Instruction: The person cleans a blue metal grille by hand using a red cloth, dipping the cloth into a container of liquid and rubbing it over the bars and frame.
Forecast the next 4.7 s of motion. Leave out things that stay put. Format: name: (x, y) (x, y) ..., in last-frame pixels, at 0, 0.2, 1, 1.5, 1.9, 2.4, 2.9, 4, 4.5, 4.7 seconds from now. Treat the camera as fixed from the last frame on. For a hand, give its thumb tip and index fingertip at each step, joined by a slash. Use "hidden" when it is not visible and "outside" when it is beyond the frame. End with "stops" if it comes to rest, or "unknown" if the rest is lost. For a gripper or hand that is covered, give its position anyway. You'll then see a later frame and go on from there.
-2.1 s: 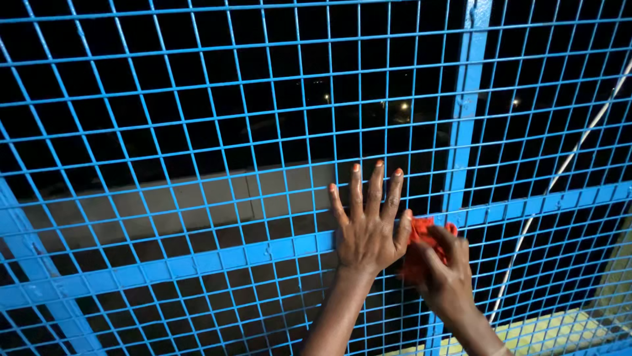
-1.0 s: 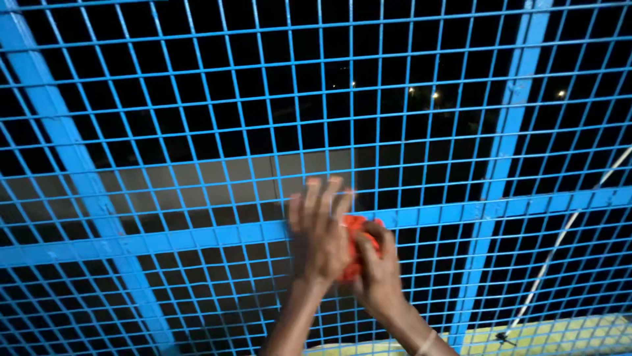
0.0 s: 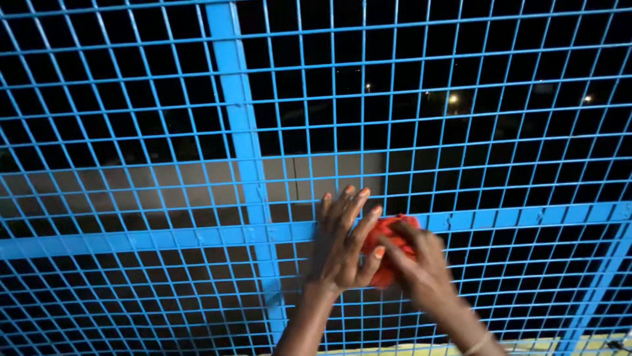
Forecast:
red cloth: (389, 247) (509, 224) (343, 287) (343, 277) (338, 314) (346, 274) (386, 254) (422, 217) (405, 337) (404, 310)
left hand: (380, 246)/(374, 208) (319, 231)/(306, 201) (314, 221)/(303, 194) (321, 225)/(310, 199) (318, 222)/(301, 203) (330, 247)/(325, 209) (341, 242)/(336, 213) (362, 251)/(361, 224) (348, 252)/(343, 225) (348, 253)/(339, 226)
right hand: (384, 270)/(382, 237) (495, 231)/(509, 205) (343, 307)/(334, 286) (336, 292)/(327, 262) (343, 338)/(330, 308) (339, 291)/(334, 263) (377, 261)/(382, 235) (403, 248)/(406, 229) outside/(393, 342) (420, 309)/(406, 304)

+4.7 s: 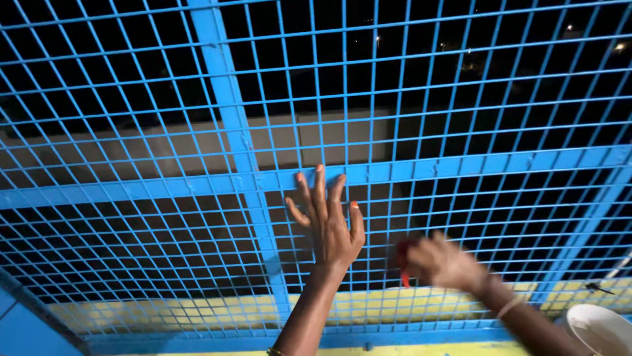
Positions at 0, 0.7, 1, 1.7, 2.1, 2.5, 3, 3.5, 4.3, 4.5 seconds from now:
red cloth: (406, 259) (414, 287) (446, 225) (568, 270) (589, 325) (599, 350) (614, 341) outside (608, 323) (606, 314)
left hand: (354, 205)/(345, 177) (403, 193)/(391, 157) (397, 190)/(382, 156) (512, 284)/(507, 250) (567, 336)/(554, 310) (570, 339)/(547, 305) (574, 342)/(558, 311) outside/(618, 316) (598, 324)/(603, 298) (627, 324)/(602, 300)
right hand: (422, 259)/(408, 254) (419, 312)/(404, 299) (463, 227)/(443, 224) (567, 301)/(547, 289) (575, 348)/(571, 340) outside/(571, 346) outside/(567, 346) outside/(628, 314) (604, 350)/(588, 321) (597, 353)/(583, 314)

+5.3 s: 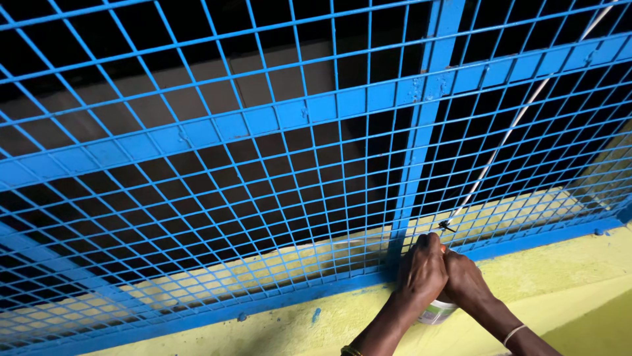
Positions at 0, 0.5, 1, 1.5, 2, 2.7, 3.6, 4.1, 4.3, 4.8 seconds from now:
red cloth: (443, 251) (445, 227) (396, 119) (351, 127) (257, 159) (245, 138) (266, 153) (274, 197) (189, 44) (260, 249)
left hand: (441, 252)/(439, 246) (452, 233)/(434, 206) (214, 148)/(173, 106) (160, 149)/(115, 105) (147, 154)/(113, 109) (151, 155)/(110, 112) (163, 152)/(135, 109) (200, 163)/(174, 115) (133, 182)/(103, 141) (86, 199)/(48, 165)
right hand: (433, 273)/(441, 259) (451, 255)/(457, 212) (390, 146)/(395, 119) (336, 160)/(348, 132) (267, 178)/(243, 135) (267, 160)/(237, 127) (263, 182)/(249, 144) (265, 205)/(280, 199) (197, 51)/(158, 16) (247, 269)/(237, 250)

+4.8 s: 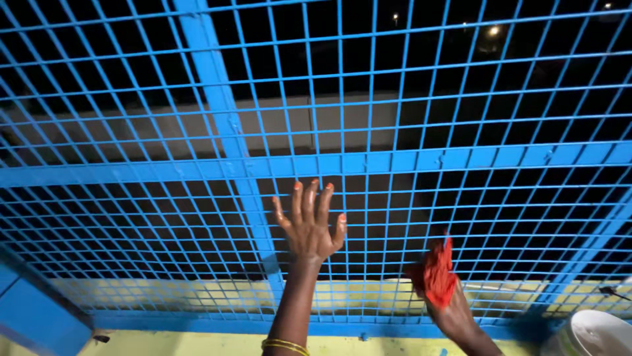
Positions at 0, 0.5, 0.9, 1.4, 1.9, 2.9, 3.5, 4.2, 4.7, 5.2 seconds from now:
red cloth: (436, 274) (422, 207) (411, 227) (404, 253) (270, 209) (378, 248) (403, 245) (306, 215) (327, 256) (511, 243)
left hand: (342, 213)/(328, 186) (339, 209)/(332, 182) (344, 209)/(335, 181) (401, 259)/(392, 237) (262, 220)/(238, 202) (311, 217)/(262, 191) (301, 212)/(252, 188) (284, 211)/(257, 183) (304, 209)/(250, 194) (380, 202)/(370, 172)
right hand: (420, 291)/(415, 272) (431, 191)/(427, 180) (429, 240)/(428, 214) (408, 271)/(408, 241) (296, 224)/(263, 210) (383, 263)/(369, 254) (430, 260)/(399, 256) (311, 245)/(306, 231) (340, 278)/(324, 267) (518, 255)/(530, 247)

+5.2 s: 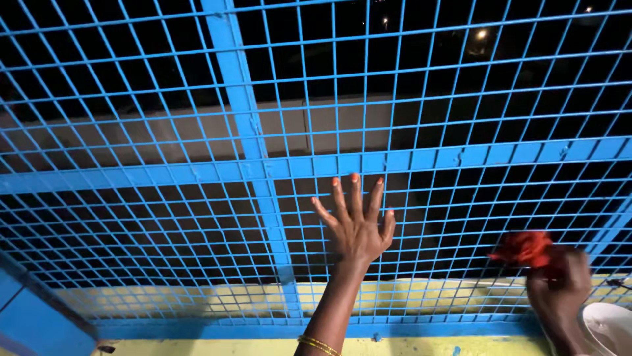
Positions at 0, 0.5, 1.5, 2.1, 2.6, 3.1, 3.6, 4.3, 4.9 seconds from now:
red cloth: (525, 251) (417, 246) (563, 201) (615, 159) (497, 263) (577, 163) (511, 256) (477, 263) (533, 246)
left hand: (390, 209)/(380, 179) (382, 211)/(374, 185) (459, 191)/(449, 160) (454, 193)/(445, 164) (459, 193)/(450, 164) (461, 207)/(456, 172) (445, 232)/(460, 205) (498, 260)/(475, 216) (442, 214)/(440, 180)
right hand: (533, 264)/(545, 255) (421, 263)/(419, 259) (568, 218)/(590, 184) (616, 159)/outside (496, 282)/(502, 253) (566, 171)/(609, 149) (502, 264)/(511, 252) (467, 268)/(484, 251) (535, 251)/(528, 243)

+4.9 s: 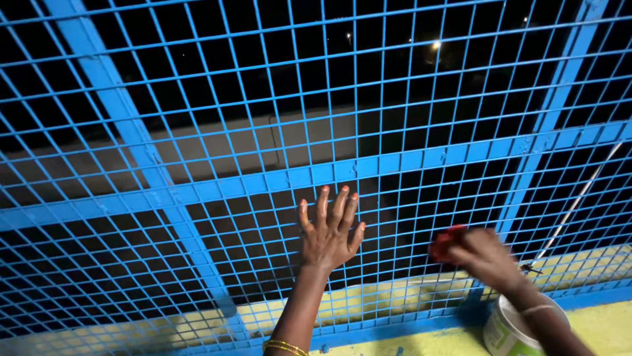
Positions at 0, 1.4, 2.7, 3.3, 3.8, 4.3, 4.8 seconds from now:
red cloth: (449, 245) (619, 216) (487, 173) (527, 196) (343, 213) (379, 218) (374, 221)
left hand: (364, 223)/(356, 193) (363, 225)/(357, 194) (358, 217)/(355, 191) (356, 218)/(353, 190) (338, 231)/(331, 207) (282, 224)/(258, 199) (289, 228)/(270, 200)
right hand: (450, 250)/(446, 243) (581, 221)/(586, 210) (491, 179)/(498, 163) (525, 199)/(532, 185) (342, 228)/(343, 201) (385, 224)/(380, 212) (342, 238)/(350, 209)

